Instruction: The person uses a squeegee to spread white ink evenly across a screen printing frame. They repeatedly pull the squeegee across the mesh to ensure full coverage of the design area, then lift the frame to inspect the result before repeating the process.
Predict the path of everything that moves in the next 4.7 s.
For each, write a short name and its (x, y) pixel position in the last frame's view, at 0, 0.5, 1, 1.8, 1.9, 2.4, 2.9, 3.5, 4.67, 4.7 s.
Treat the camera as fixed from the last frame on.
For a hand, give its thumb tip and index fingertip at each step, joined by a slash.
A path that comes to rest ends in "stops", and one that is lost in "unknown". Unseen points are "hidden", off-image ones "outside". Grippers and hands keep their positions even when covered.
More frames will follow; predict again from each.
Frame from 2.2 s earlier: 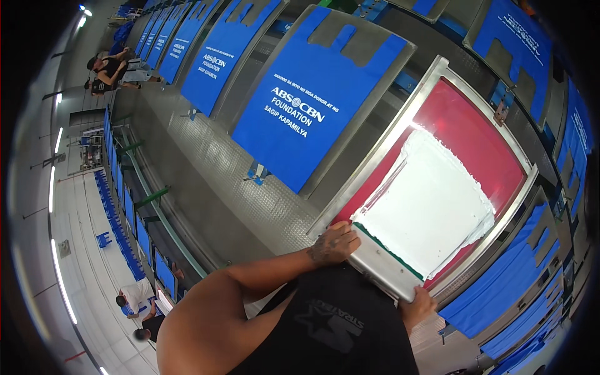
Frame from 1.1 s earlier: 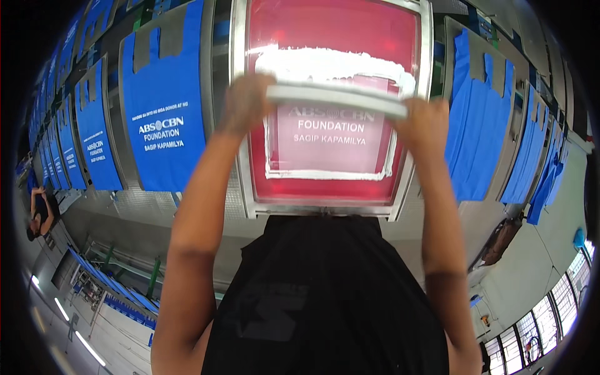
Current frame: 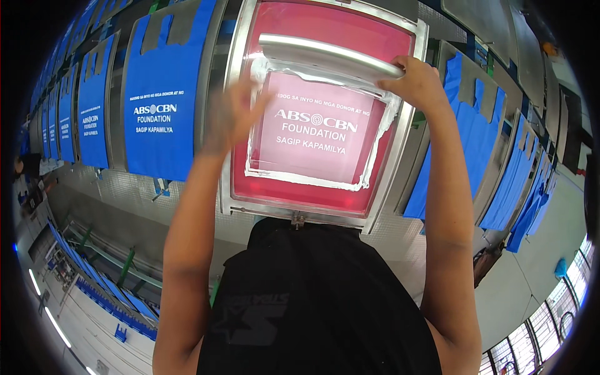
metal squeegee with green blade: (330, 58) (318, 59) (293, 196) (383, 144) (390, 148) (480, 193) (485, 173) (458, 127) (474, 173) (476, 172)
screen printing frame with red mesh: (323, 111) (318, 116) (317, 113) (315, 117) (318, 120) (427, 150) (435, 143) (438, 145) (443, 146) (443, 146)
left hand: (276, 104)/(264, 94) (303, 232)/(294, 240) (304, 225)/(295, 230) (208, 170)/(210, 183) (207, 182)/(211, 196) (345, 189)/(328, 187) (381, 198)/(359, 195) (415, 240)/(404, 241) (314, 210)/(313, 215) (314, 211)/(313, 215)
right hand: (382, 82)/(394, 66) (358, 78)/(361, 64) (333, 210)/(328, 197) (391, 152)/(381, 153) (400, 159)/(388, 157) (482, 200)/(473, 195) (488, 181)/(480, 177) (477, 151)/(478, 142) (477, 203)/(483, 194) (477, 203)/(483, 194)

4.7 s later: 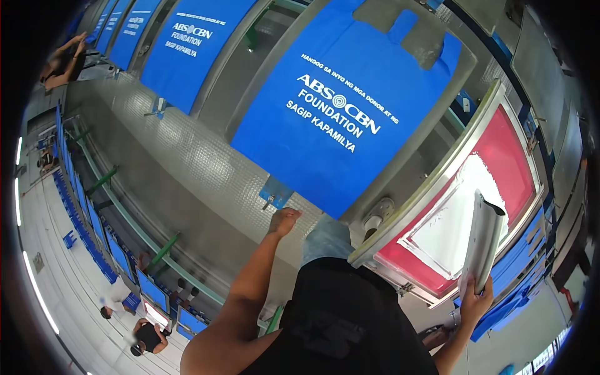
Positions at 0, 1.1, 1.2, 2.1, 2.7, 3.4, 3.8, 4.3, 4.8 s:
metal squeegee with green blade: (484, 246) (462, 254) (473, 250) (477, 257) (485, 224) (476, 242) (452, 219) (470, 231) (465, 227)
left hand: (303, 214)/(299, 218) (436, 230)/(452, 226) (440, 228)/(456, 223) (504, 216)/(508, 220) (474, 183)/(485, 171) (427, 248)/(437, 236) (418, 265)/(416, 254) (429, 259)/(436, 248) (432, 205)/(449, 196)
right hand: (472, 277)/(481, 271) (471, 281)/(479, 269) (485, 273)/(494, 262) (444, 285)/(449, 287) (485, 260)/(489, 250) (507, 249)/(509, 236) (493, 176)/(484, 166) (506, 219)/(504, 205) (472, 259)/(479, 250)

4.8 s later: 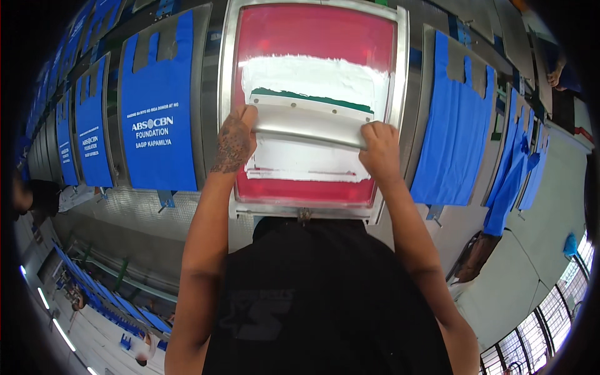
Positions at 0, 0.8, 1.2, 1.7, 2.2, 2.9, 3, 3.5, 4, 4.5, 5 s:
metal squeegee with green blade: (309, 120) (303, 195) (311, 103) (308, 169) (307, 191) (326, 48) (323, 51) (307, 53) (297, 153) (360, 115) (381, 127)
left hand: (249, 129)/(255, 110) (256, 197)/(253, 190) (260, 109)/(256, 96) (257, 168)/(257, 161) (257, 185)/(259, 173) (274, 57)/(260, 36) (277, 51)/(263, 27) (308, 223)/(304, 234) (312, 229)/(303, 240) (312, 222)/(302, 229) (222, 174)/(215, 181)
right hand: (370, 143)/(365, 128) (353, 203)/(355, 195) (363, 123)/(370, 111) (361, 176)/(364, 167) (362, 193)/(363, 183) (384, 68)/(393, 54) (380, 68)/(388, 52) (349, 65)/(346, 49) (351, 169)/(341, 154) (375, 153)/(381, 145) (388, 136)/(379, 138)

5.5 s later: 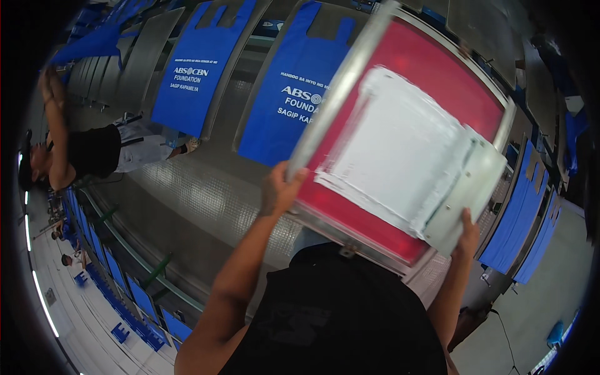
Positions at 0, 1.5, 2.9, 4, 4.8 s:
metal squeegee with green blade: (465, 195) (454, 141) (448, 188) (428, 237) (465, 132)
screen printing frame with red mesh: (403, 145) (436, 166) (461, 164) stops
left hand: (305, 169)/(295, 166) (401, 262)/(395, 256) (418, 171)/(418, 173) (392, 218)/(398, 211) (451, 123)/(450, 97)
right hand: (466, 207)/(460, 204) (477, 168)/(478, 158) (468, 216)/(477, 207) (457, 249)/(461, 242) (493, 162)/(497, 151)

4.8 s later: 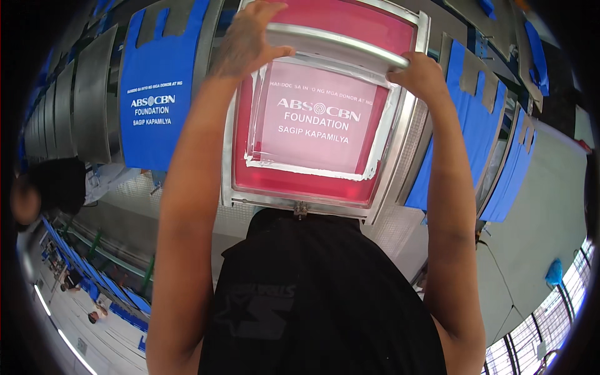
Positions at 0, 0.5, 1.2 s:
metal squeegee with green blade: (337, 51) (322, 43) (295, 178)
left hand: (288, 49)/(278, 20) (304, 216)/(300, 225) (306, 217)/(303, 223)
right hand: (392, 77)/(401, 62) (362, 62)/(365, 46) (341, 195)/(335, 183)

